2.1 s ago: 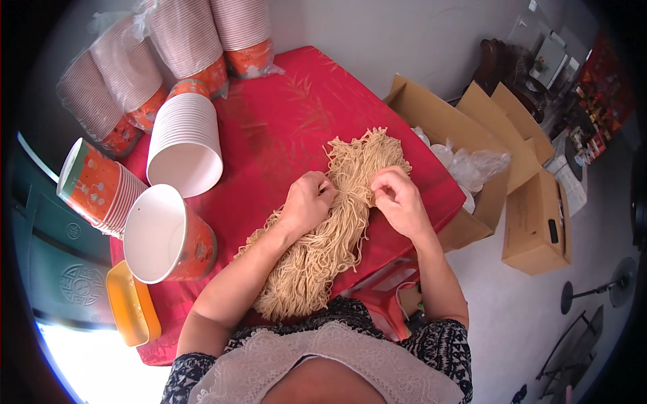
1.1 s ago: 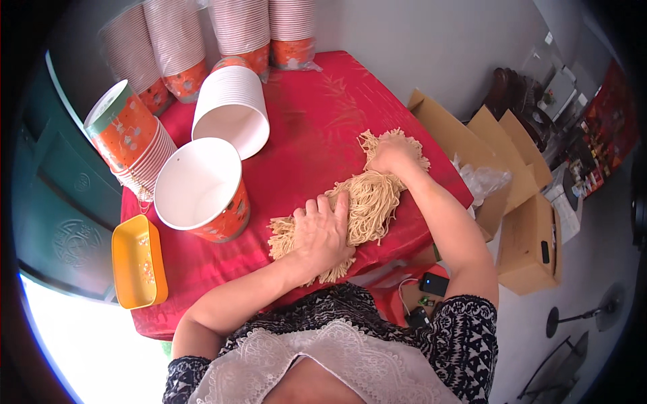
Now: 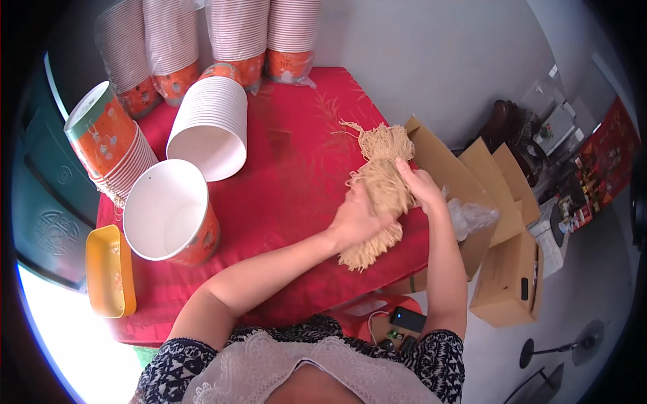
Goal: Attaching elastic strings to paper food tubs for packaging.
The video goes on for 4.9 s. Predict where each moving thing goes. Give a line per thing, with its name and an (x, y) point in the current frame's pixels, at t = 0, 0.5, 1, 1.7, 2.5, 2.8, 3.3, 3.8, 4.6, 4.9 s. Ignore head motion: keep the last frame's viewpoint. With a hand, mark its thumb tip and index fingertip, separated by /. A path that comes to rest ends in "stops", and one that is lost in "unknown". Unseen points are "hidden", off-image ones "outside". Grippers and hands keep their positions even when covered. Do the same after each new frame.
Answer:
bundle of beige elastic strings: (382, 187) (398, 168) (407, 99) (391, 149) (342, 195) (331, 221) (329, 224) (320, 237) (288, 246) (289, 247)
left hand: (388, 217)/(360, 184) (376, 253)/(371, 212) (323, 196)/(316, 174) (363, 156)/(361, 135) (315, 151)/(354, 156) (306, 160)/(340, 161) (312, 169)/(341, 174) (265, 196)/(311, 203) (268, 208)/(311, 216) (272, 209)/(314, 218)
right hand: (393, 160)/(399, 182) (421, 144)/(414, 136) (448, 86)/(439, 76) (426, 160)/(420, 104) (379, 210)/(415, 105) (374, 228)/(395, 105) (396, 193)/(373, 127) (375, 210)/(347, 177) (346, 218)/(348, 219) (377, 205)/(375, 175)

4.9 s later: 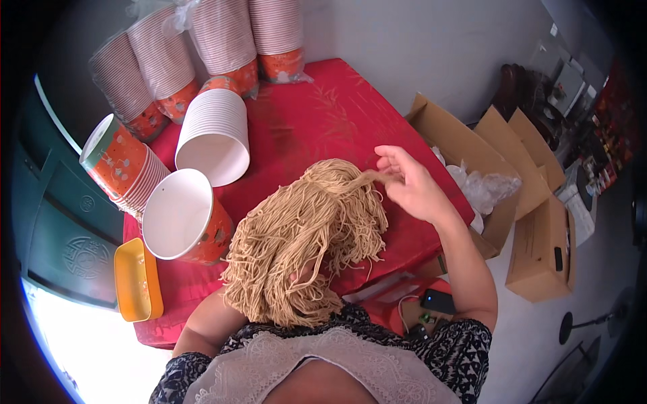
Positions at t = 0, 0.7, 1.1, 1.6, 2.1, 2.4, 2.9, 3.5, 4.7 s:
bundle of beige elastic strings: (301, 234) (293, 237) (305, 237) (361, 140) (367, 154) (368, 158) (374, 152) (362, 140) (379, 139)
left hand: (281, 199)/(323, 203) (284, 204)/(326, 209) (288, 201)/(331, 206) (315, 156)/(365, 182) (359, 175)/(348, 167) (353, 187)/(337, 179) (346, 192)/(342, 169) (330, 188)/(327, 176) (327, 175)/(323, 175)
right hand: (384, 182)/(377, 152) (326, 226)/(354, 161) (342, 202)/(367, 151) (421, 67)/(422, 46) (413, 124)/(407, 105) (388, 119)/(397, 127) (373, 101)/(392, 89) (390, 120)/(400, 116) (359, 160)/(350, 153)

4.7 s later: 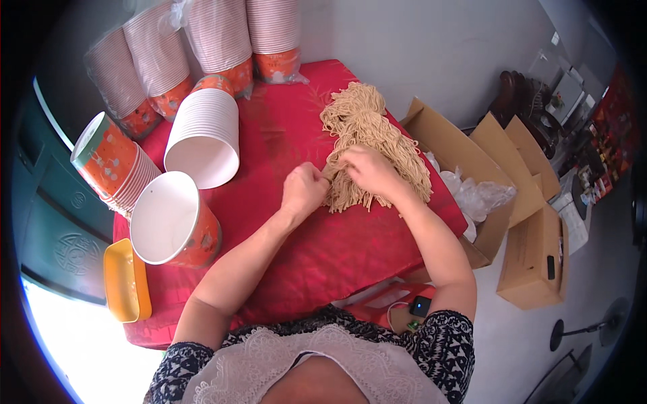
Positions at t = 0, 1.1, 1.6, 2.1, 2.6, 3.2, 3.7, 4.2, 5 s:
left hand: (318, 180)/(313, 179) (361, 167)/(352, 155) (351, 168)/(347, 178) (309, 140)/(307, 145) (312, 152)/(309, 152) (316, 142)/(314, 140) (320, 146)/(322, 150) (302, 140)/(304, 146) (303, 159)/(299, 154)
right hand: (351, 166)/(342, 158) (368, 137)/(362, 128) (360, 153)/(355, 144) (355, 154)/(367, 156) (363, 145)/(359, 129) (351, 146)/(348, 134) (343, 157)/(343, 153) (351, 152)/(354, 161) (357, 155)/(366, 159)

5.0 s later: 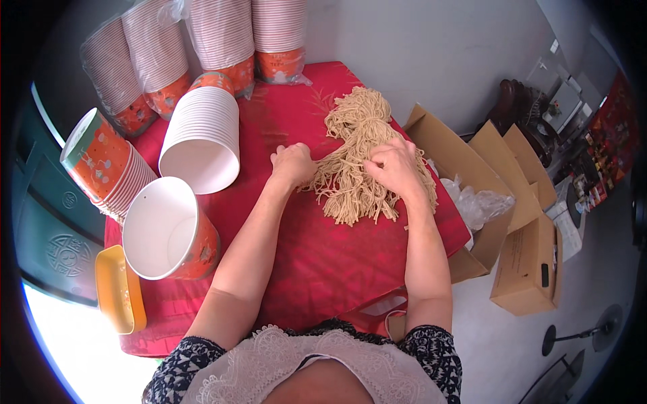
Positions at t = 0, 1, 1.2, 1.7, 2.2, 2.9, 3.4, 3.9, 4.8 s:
left hand: (306, 165)/(303, 160) (327, 167)/(325, 175) (321, 157)/(311, 170) (325, 177)/(312, 167) (321, 148)/(324, 150) (322, 160)/(314, 162) (324, 157)/(326, 161) (319, 162)/(321, 168) (332, 174)/(328, 145)
right hand: (365, 164)/(373, 168) (361, 174)/(352, 175) (360, 168)/(349, 166) (353, 177)/(345, 175) (349, 166)/(349, 166) (338, 180)/(331, 173) (356, 172)/(361, 171) (347, 188)/(347, 188) (347, 203)/(346, 199)

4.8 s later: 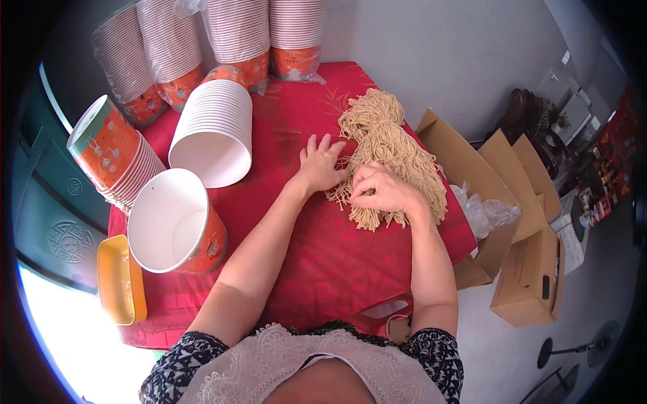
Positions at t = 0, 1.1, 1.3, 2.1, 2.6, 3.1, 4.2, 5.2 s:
left hand: (343, 174)/(339, 145) (322, 139)/(316, 151) (315, 120)/(305, 144) (309, 101)/(307, 125) (320, 103)/(317, 126) (377, 279)/(352, 278) (265, 294)/(249, 301) (254, 289)/(236, 301)
right hand: (356, 204)/(356, 200) (364, 185)/(355, 187) (372, 185)/(368, 190) (386, 203)/(381, 191) (361, 210)/(368, 208) (328, 186)/(328, 183) (333, 157)/(339, 158) (294, 185)/(296, 184)

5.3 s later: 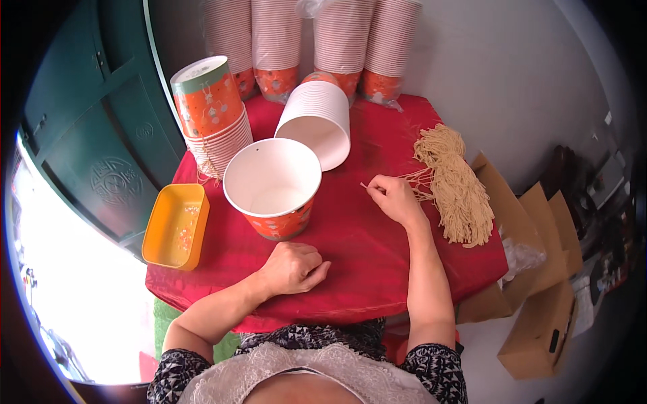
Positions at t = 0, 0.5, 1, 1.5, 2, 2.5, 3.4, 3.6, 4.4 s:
single beige elastic string: (406, 177) (373, 205) (374, 225) (373, 248) (372, 239) (374, 237) (378, 229) (384, 225) (372, 217)
left hand: (326, 264)/(305, 271) (314, 234)/(314, 253) (312, 238)/(311, 253) (300, 261)/(297, 262) (269, 224)/(270, 217) (276, 200)/(282, 195) (295, 215)/(295, 214) (295, 214)/(292, 216) (300, 214)/(300, 215)
right hand: (371, 189)/(372, 189) (333, 231)/(335, 230) (321, 247)/(330, 248) (317, 263)/(323, 266) (317, 237)/(320, 245) (315, 223)/(320, 231) (313, 202)/(318, 220) (305, 200)/(310, 222) (312, 204)/(323, 208)

